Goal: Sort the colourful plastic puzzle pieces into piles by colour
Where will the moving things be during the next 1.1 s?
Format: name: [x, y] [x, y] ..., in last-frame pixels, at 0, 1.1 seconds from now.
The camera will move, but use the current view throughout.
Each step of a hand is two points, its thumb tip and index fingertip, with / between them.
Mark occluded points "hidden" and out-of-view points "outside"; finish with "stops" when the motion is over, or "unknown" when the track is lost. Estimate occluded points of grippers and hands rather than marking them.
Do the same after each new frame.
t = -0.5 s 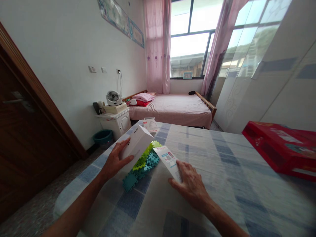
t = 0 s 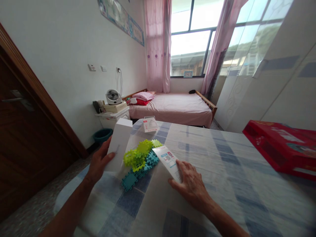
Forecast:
plain white small box: [119, 143] [141, 158]
white small box with printed label: [168, 163] [153, 149]
left hand: [115, 152]/[113, 140] [141, 155]/[149, 150]
right hand: [173, 179]/[176, 162] [159, 157]/[156, 146]

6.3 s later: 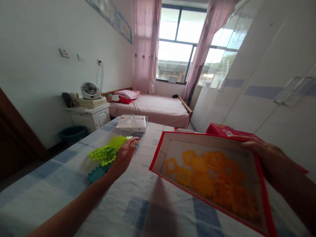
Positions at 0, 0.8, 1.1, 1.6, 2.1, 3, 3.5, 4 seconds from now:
red shoebox base: [210, 178] [147, 135] [145, 138] [154, 135] [159, 135] [166, 129] [163, 137] [159, 135]
white shoebox lid: [189, 151] [189, 151] [189, 151] [189, 151] [189, 151] [200, 141] [173, 118] [162, 118]
yellow puzzle pieces: [215, 181] [144, 141] [137, 148] [139, 159] stops
left hand: [136, 141]/[140, 139] [131, 155]/[129, 142] [132, 155]/[129, 143] [131, 155]/[130, 144] [151, 149]/[156, 148] [158, 124]/[157, 127] [159, 130]/[157, 129] [151, 127]/[150, 128]
right hand: [243, 143]/[236, 143] [132, 103]/[137, 105] [121, 108]/[130, 108] [141, 116]/[143, 113] [189, 130]/[186, 127] [213, 159]/[208, 158] [179, 132]/[175, 133] [165, 130]/[163, 124]

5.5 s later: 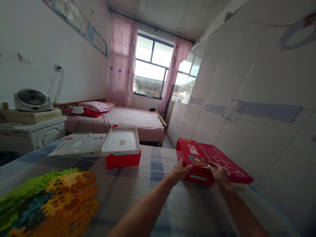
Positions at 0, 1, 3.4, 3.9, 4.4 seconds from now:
red box with hinged lid: [194, 161] [184, 177] [189, 174] [185, 177] [179, 183]
left hand: [193, 166]/[191, 160] [181, 183]/[174, 174] unknown

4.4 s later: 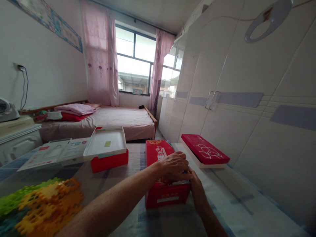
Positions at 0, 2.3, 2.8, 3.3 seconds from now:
red box with hinged lid: [164, 173] [185, 207] [165, 203] [120, 169]
orange puzzle pieces: hidden [178, 197] [175, 179] [143, 162]
left hand: [192, 178]/[185, 175] [189, 157]/[181, 174] [109, 170]/[118, 139] [34, 183]/[43, 163]

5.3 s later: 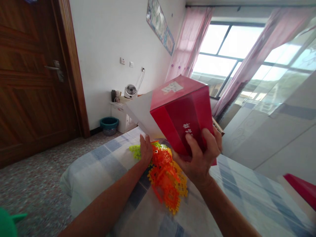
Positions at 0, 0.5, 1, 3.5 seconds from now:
red box with hinged lid: [180, 115] [215, 121] [244, 152] [240, 170]
right hand: [175, 148]/[184, 138] [204, 143]/[237, 127] [295, 164]/outside [274, 176]/[262, 174]

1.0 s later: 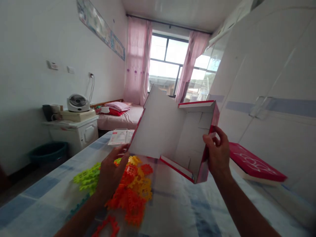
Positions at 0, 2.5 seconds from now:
red box with hinged lid: [183, 138] [193, 151]
right hand: [206, 136]/[215, 127] [210, 146]/[204, 148]

